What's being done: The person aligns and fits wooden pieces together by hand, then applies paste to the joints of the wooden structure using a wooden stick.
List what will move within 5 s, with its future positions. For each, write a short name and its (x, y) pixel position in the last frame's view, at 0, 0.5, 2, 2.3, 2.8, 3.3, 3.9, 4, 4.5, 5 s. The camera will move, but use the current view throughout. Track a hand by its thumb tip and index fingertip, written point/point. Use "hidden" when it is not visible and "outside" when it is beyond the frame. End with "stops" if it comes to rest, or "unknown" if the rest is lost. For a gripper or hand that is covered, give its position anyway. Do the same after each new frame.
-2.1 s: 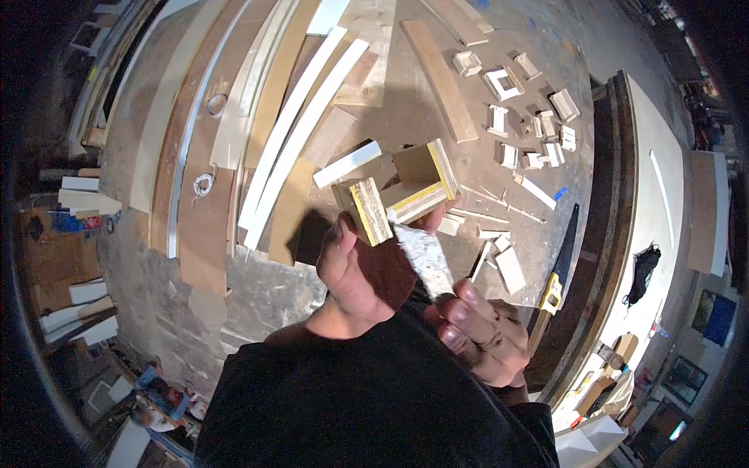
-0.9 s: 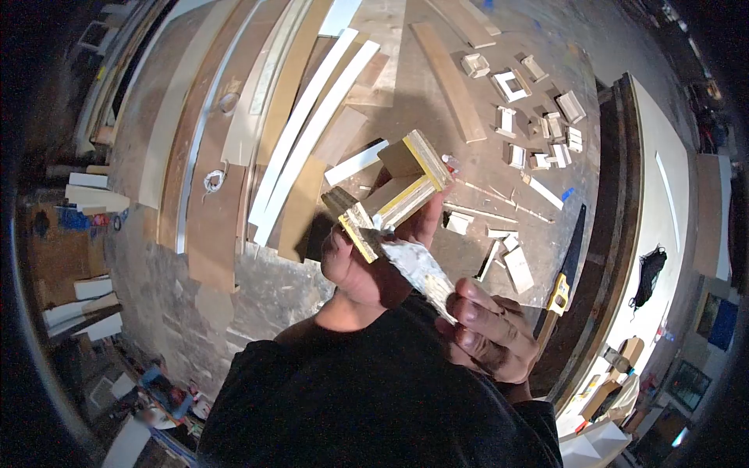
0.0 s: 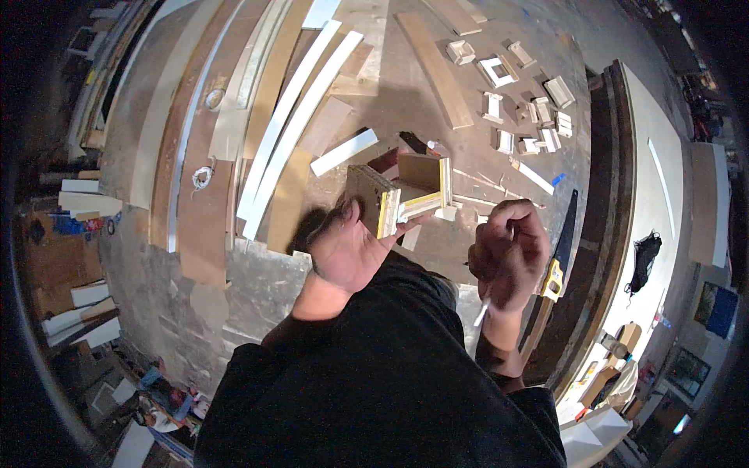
small plywood structure with yellow edges: (400, 191) (433, 213) (427, 200) (431, 200) (433, 203) (446, 200) (447, 186) (448, 184) (433, 182) (442, 188)
flat wooden stick tipped with white paste: (487, 302) (460, 248) (430, 226) (431, 228) (436, 233) (437, 230) (429, 227) (430, 226) (431, 234) (429, 239)
left hand: (348, 201)/(394, 152) (400, 236)/(387, 144) (410, 229)/(386, 188) (416, 235)/(389, 191) (418, 227)/(394, 191) (404, 244)/(389, 186) (402, 234)/(381, 181) (410, 236)/(378, 152) (400, 226)/(370, 142) (401, 237)/(360, 138)
right hand: (494, 221)/(494, 212) (453, 253)/(451, 217) (445, 244)/(448, 209) (448, 256)/(447, 214) (455, 259)/(450, 220) (449, 260)/(458, 222) (447, 258)/(457, 213) (447, 257)/(458, 209) (453, 243)/(455, 206) (454, 249)/(454, 212)

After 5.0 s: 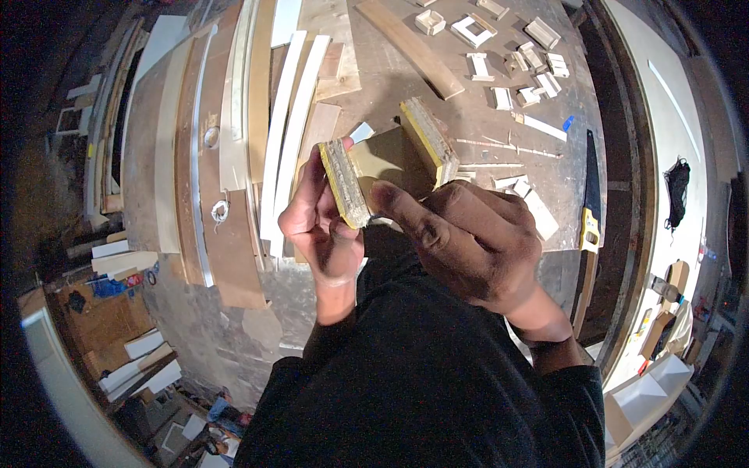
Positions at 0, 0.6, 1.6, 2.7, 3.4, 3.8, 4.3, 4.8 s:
flat wooden stick tipped with white paste: (379, 221) (374, 216) (378, 205) (376, 210) (372, 208) (371, 211) (369, 210) (369, 205)
left hand: (337, 227)/(301, 141) (346, 227)/(315, 151) (343, 202)/(348, 147) (332, 204)/(335, 145) (320, 200)/(330, 146) (331, 210)/(326, 141) (328, 211)/(324, 147) (330, 203)/(327, 146)
right hand: (420, 225)/(388, 187) (409, 216)/(381, 188) (413, 230)/(401, 182) (409, 232)/(396, 184) (403, 212)/(381, 184) (400, 213)/(381, 184) (392, 222)/(379, 185) (398, 229)/(388, 185)

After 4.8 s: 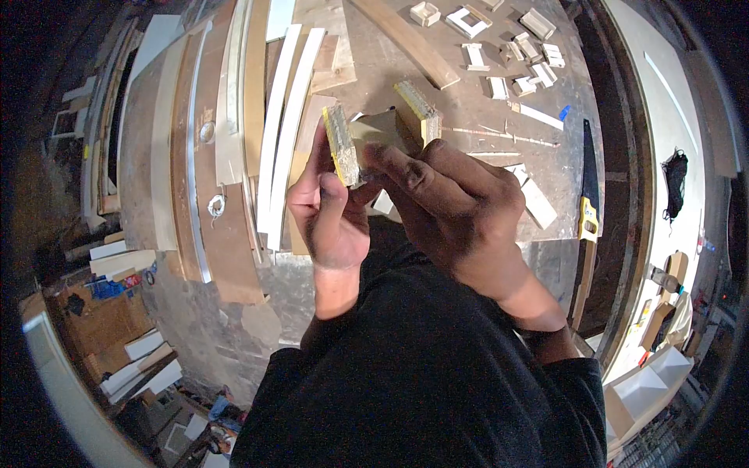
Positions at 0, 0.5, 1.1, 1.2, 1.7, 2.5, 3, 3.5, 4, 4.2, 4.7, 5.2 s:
small plywood structure with yellow edges: (380, 132) (383, 130) (377, 149) (374, 153) (371, 157) (328, 153) (359, 129) (470, 89) (509, 61) (500, 55) (500, 61) (513, 64)
flat wooden stick tipped with white paste: (366, 177) (369, 176) (368, 196) (368, 201) (372, 202) (483, 226) (500, 196) (581, 144) (564, 124) (553, 145) (561, 155) (561, 172)
left hand: (326, 178)/(323, 126) (322, 168)/(323, 121) (306, 169)/(370, 131) (298, 172)/(382, 119) (305, 196)/(372, 123) (259, 188)/(363, 130) (280, 151)/(387, 112) (414, 111)/(480, 81) (464, 97)/(509, 57) (479, 92)/(502, 49) (476, 119)/(489, 40) (505, 135)/(471, 27)
right hand: (396, 202)/(386, 155) (397, 203)/(384, 148) (401, 214)/(377, 170) (403, 227)/(381, 175) (382, 215)/(371, 172) (488, 168)/(470, 165) (514, 168)/(534, 140) (576, 172)/(588, 156) (575, 179)/(593, 132) (565, 205)/(583, 158) (564, 224)/(589, 170) (554, 258)/(594, 195)

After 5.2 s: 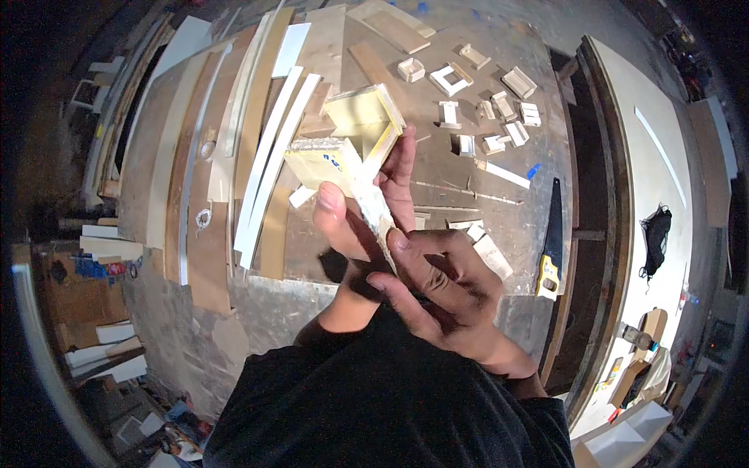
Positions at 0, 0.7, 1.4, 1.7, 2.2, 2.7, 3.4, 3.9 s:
small plywood structure with yellow edges: (349, 140) (341, 144) (331, 137) (332, 138) (326, 143) (348, 194) (301, 203) (303, 194)
flat wooden stick tipped with white paste: (378, 220) (399, 191) (365, 228) (359, 224) (365, 239) (526, 215) (293, 227) (284, 189)
left hand: (314, 194)/(335, 113) (287, 199)/(346, 118) (299, 190)/(321, 112) (299, 193)/(326, 113) (290, 199)/(315, 118) (375, 259)/(303, 157) (329, 245)/(268, 158) (325, 240)/(279, 151)
right hand: (383, 289)/(394, 237) (388, 261)/(405, 209) (366, 278)/(379, 228) (356, 285)/(371, 231) (363, 286)/(372, 241) (521, 247)/(530, 214) (315, 251)/(284, 216) (310, 200)/(264, 171)

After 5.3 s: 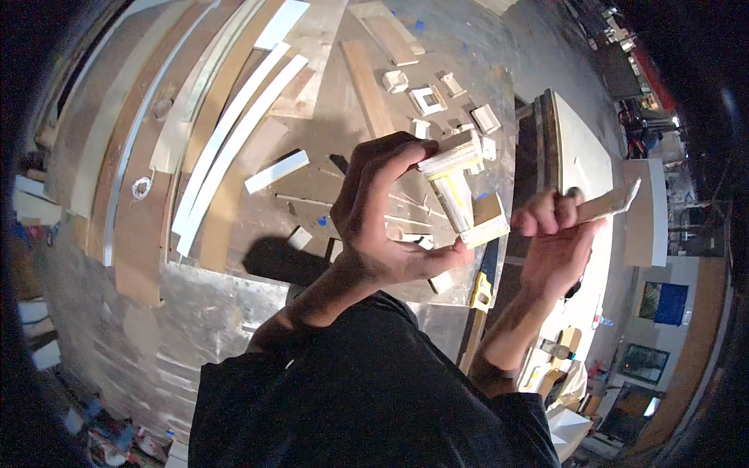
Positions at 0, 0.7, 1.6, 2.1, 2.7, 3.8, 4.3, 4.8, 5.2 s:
small plywood structure with yellow edges: (461, 190) (497, 183) (497, 178) (493, 179) (496, 182) (500, 191) (497, 189) (493, 182) (500, 185)
flat wooden stick tipped with white paste: (599, 206) (558, 200) (565, 192) (565, 193) (563, 207) (572, 225) (569, 224) (565, 216) (571, 220)
left hand: (470, 233)/(423, 149) (487, 229)/(460, 152) (485, 202)/(465, 143) (482, 198)/(460, 150) (493, 202)/(470, 149) (499, 221)/(475, 172) (495, 216)/(473, 171) (495, 209)/(474, 169) (499, 210)/(478, 164)
right hand: (604, 224)/(564, 203) (480, 219)/(519, 198) (491, 223)/(531, 205) (534, 219)/(533, 210) (512, 224)/(531, 217) (517, 234)/(542, 241) (512, 229)/(536, 241) (509, 224)/(531, 234) (507, 228)/(540, 237)

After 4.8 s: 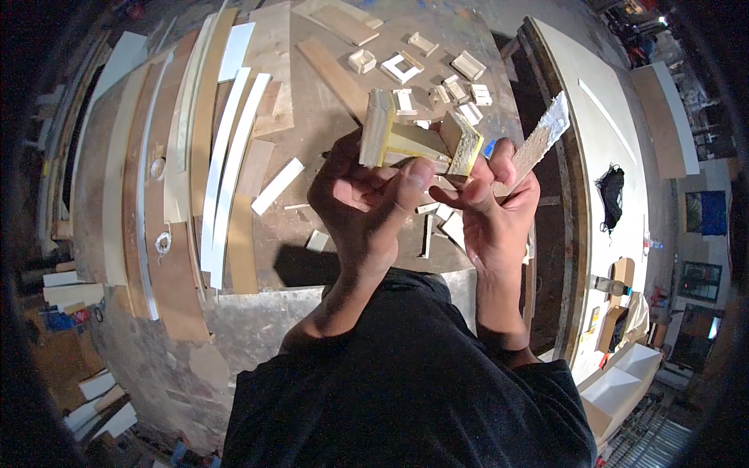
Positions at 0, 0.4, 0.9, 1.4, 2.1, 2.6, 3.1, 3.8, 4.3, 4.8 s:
small plywood structure with yellow edges: (419, 137) (428, 136) (421, 148) (412, 147) (410, 140) (410, 140) (408, 147) (430, 165) (434, 176) (432, 171)
flat wooden stick tipped with white paste: (534, 146) (543, 149) (547, 151) (536, 146) (527, 138) (528, 149) (524, 147) (548, 187) (554, 197) (562, 209)
left hand: (420, 168)/(392, 130) (430, 168)/(395, 123) (423, 187)/(404, 137) (408, 178)/(427, 128) (405, 159)/(409, 135) (404, 159)/(418, 143) (406, 168)/(408, 143) (443, 199)/(394, 139) (449, 214)/(407, 140) (447, 204)/(409, 138)
right hand: (457, 179)/(500, 181) (456, 183)/(511, 181) (447, 199)/(510, 183) (428, 193)/(499, 180) (455, 151)/(499, 170) (460, 149)/(493, 176) (456, 161)/(493, 179) (472, 187)/(510, 209) (468, 197)/(513, 216) (469, 196)/(514, 219)

